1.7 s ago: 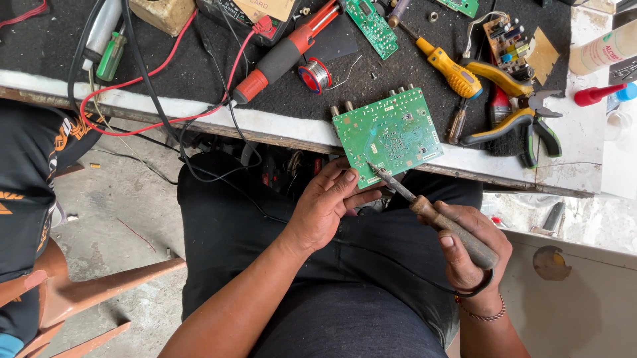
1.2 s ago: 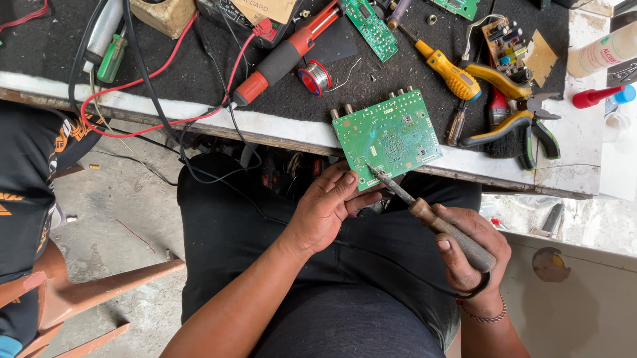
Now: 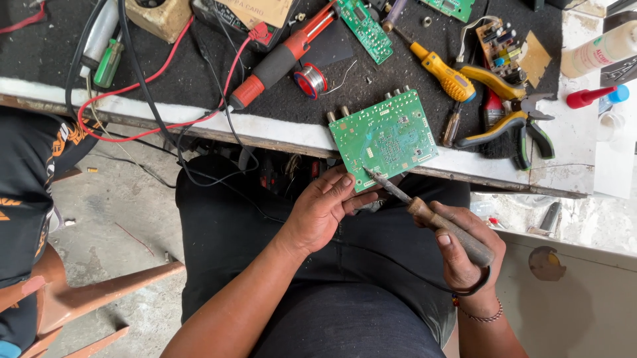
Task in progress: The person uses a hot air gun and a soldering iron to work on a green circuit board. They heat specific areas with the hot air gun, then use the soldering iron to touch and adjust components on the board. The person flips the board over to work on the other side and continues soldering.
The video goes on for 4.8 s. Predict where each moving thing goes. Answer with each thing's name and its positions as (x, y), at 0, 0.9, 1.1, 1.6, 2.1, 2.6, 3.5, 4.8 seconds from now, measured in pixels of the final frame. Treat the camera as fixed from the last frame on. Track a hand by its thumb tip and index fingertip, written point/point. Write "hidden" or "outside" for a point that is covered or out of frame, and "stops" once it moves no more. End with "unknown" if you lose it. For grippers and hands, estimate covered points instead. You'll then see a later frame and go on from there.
soldering iron with wooden handle: (434, 221) (435, 221) (435, 222) (435, 221) (434, 221) (462, 185) (432, 165) (435, 225)
left hand: (351, 179)/(366, 163) (352, 181)/(366, 166) (353, 181)/(367, 167) (352, 181)/(364, 170) (350, 182)/(357, 171) (356, 178)/(361, 169) (365, 175)/(372, 166) (352, 173)/(364, 166)
right hand: (440, 234)/(437, 205) (442, 234)/(438, 204) (441, 235)/(437, 205) (440, 235)/(437, 206) (439, 235)/(437, 206) (418, 211)/(452, 189) (397, 184)/(420, 169) (452, 243)/(441, 208)

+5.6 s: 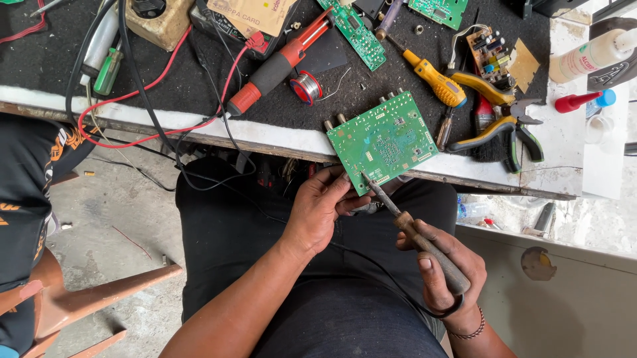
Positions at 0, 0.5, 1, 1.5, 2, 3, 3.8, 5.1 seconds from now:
large green circuit board: (382, 142) (383, 144) (386, 145) (387, 147) (388, 148) (388, 148) (384, 147) (395, 122)
soldering iron with wooden handle: (418, 236) (419, 237) (421, 237) (421, 238) (422, 237) (441, 232) (439, 175) (436, 145)
left hand: (349, 177)/(358, 170) (349, 176)/(358, 170) (349, 176)/(359, 169) (350, 177)/(358, 172) (351, 174)/(360, 173) (349, 174)/(359, 171) (346, 160)/(351, 148) (402, 187)/(379, 77)
right hand: (423, 257)/(420, 225) (423, 257)/(419, 225) (426, 258)/(423, 223) (425, 259)/(422, 225) (427, 257)/(424, 224) (454, 255)/(449, 218) (409, 182)/(429, 178) (383, 180)/(438, 148)

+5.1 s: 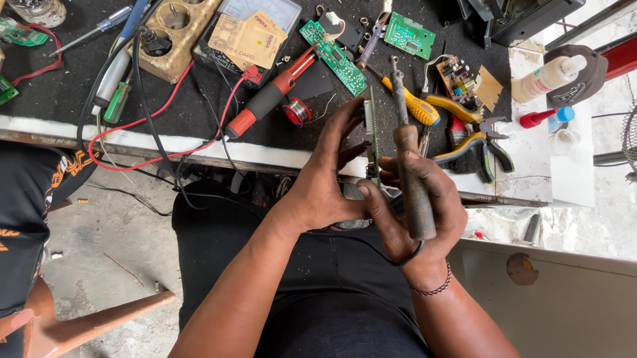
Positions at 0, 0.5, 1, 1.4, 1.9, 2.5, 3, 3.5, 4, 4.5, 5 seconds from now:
large green circuit board: (373, 139) (328, 178) (297, 209) (298, 214) (306, 223) (308, 227) (309, 228) stops
soldering iron with wooden handle: (409, 157) (442, 195) (443, 224) (429, 243) (425, 244) (425, 248) (421, 250) (419, 253) (418, 253) (413, 258) (412, 262)
left hand: (384, 196)/(358, 101) (282, 198)/(349, 137) (235, 204)/(311, 174) (242, 207)/(286, 189) (251, 220)/(290, 199) (249, 221)/(298, 195) (250, 220)/(296, 197) (252, 219)/(290, 203) (251, 216)/(296, 198) stops
right hand: (366, 190)/(410, 160) (448, 223)/(457, 181) (458, 249)/(451, 208) (453, 263)/(436, 226) (443, 265)/(435, 229) (445, 267)/(435, 232) (439, 269)/(432, 235) (435, 272)/(432, 241) (433, 272)/(429, 241) (420, 278)/(420, 248) (417, 281)/(417, 252)

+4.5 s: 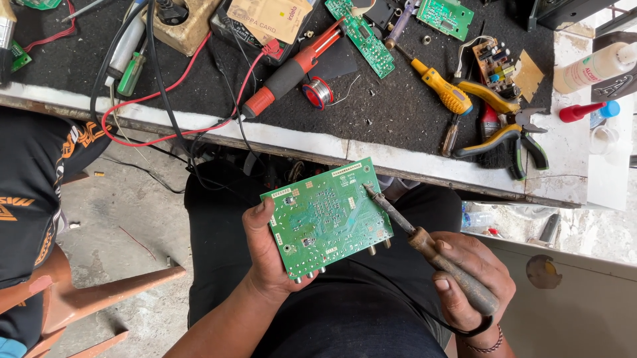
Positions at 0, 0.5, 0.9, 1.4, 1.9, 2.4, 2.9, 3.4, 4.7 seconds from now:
large green circuit board: (326, 218) (326, 220) (326, 221) (326, 220) (329, 222) (328, 221) (340, 227) (363, 247) (347, 223)
soldering iron with wooden handle: (434, 255) (433, 259) (431, 260) (429, 262) (432, 262) (435, 261) (448, 225) (468, 201) (407, 258)
left hand: (266, 202)/(313, 185) (265, 202)/(316, 184) (263, 201)/(316, 189) (262, 200)/(312, 187) (265, 199)/(316, 188) (264, 198)/(313, 188) (282, 222)/(322, 197) (243, 211)/(363, 201) (329, 235)/(331, 188)
right hand: (441, 276)/(442, 245) (438, 279)/(439, 249) (435, 283)/(438, 251) (431, 284)/(436, 254) (433, 284)/(436, 255) (435, 283)/(440, 254) (420, 255)/(447, 226) (428, 237)/(472, 201) (420, 288)/(415, 241)

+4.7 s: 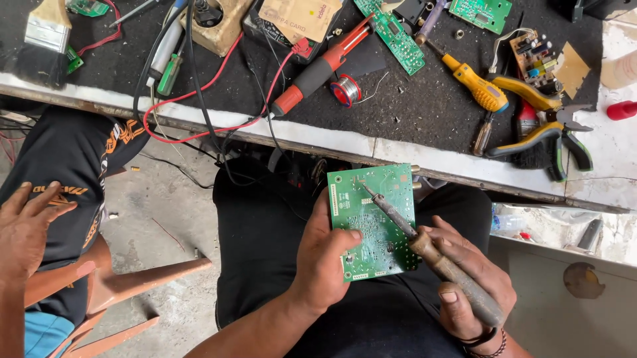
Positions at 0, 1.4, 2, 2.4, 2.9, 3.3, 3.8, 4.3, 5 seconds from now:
soldering iron with wooden handle: (436, 260) (424, 263) (424, 266) (421, 264) (422, 261) (425, 260) (424, 258) (423, 260) (420, 264)
left hand: (355, 233)/(358, 186) (363, 237)/(363, 189) (362, 238)/(356, 178) (356, 226)/(359, 187) (340, 208)/(351, 175) (340, 207)/(355, 176) (338, 207)/(340, 173) (337, 207)/(346, 177) (337, 213)/(335, 188)
right hand: (449, 291)/(444, 243) (434, 291)/(429, 245) (434, 296)/(429, 247) (430, 293)/(427, 245) (431, 291)/(429, 244) (433, 290)/(430, 243) (430, 287)/(429, 241) (429, 290)/(430, 242) (425, 291)/(427, 243)

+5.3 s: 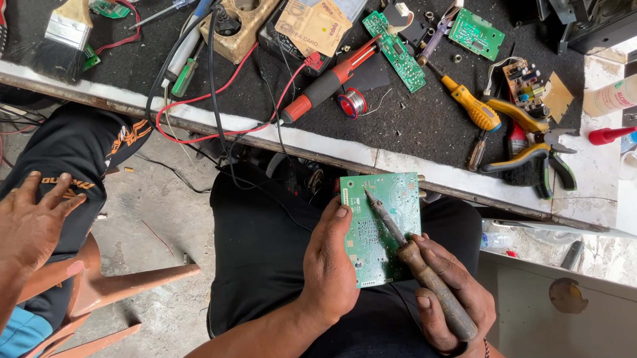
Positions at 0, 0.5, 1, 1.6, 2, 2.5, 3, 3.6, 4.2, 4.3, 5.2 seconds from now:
large green circuit board: (381, 229) (382, 230) (383, 228) (383, 228) (391, 216) (426, 115) (436, 98) (483, 89) (475, 90) (465, 86) (422, 100)
soldering iron with wooden handle: (420, 270) (419, 270) (420, 269) (464, 219) (464, 212) (515, 221) (512, 216) (542, 107) (529, 106) (509, 102) (444, 113)
small black electronic component: hidden hidden hidden hidden hidden hidden (412, 75) (405, 94) (398, 114) (396, 118) (351, 168)
left hand: (341, 218)/(340, 198) (342, 217)/(339, 200) (344, 214)/(341, 198) (340, 207)/(352, 187) (357, 193)/(370, 174) (421, 94)/(419, 80) (425, 81)/(430, 53) (459, 87)/(466, 73) (398, 114)/(402, 115) (397, 120)/(401, 112) (365, 166)/(380, 161)
right hand: (423, 295)/(427, 251) (422, 296)/(428, 252) (423, 295)/(429, 250) (414, 262)/(461, 222) (416, 245)/(459, 210) (470, 248)/(517, 224) (466, 241)/(513, 217) (462, 143)/(544, 108) (450, 140)/(527, 103) (431, 139)/(505, 98) (431, 140)/(459, 120)

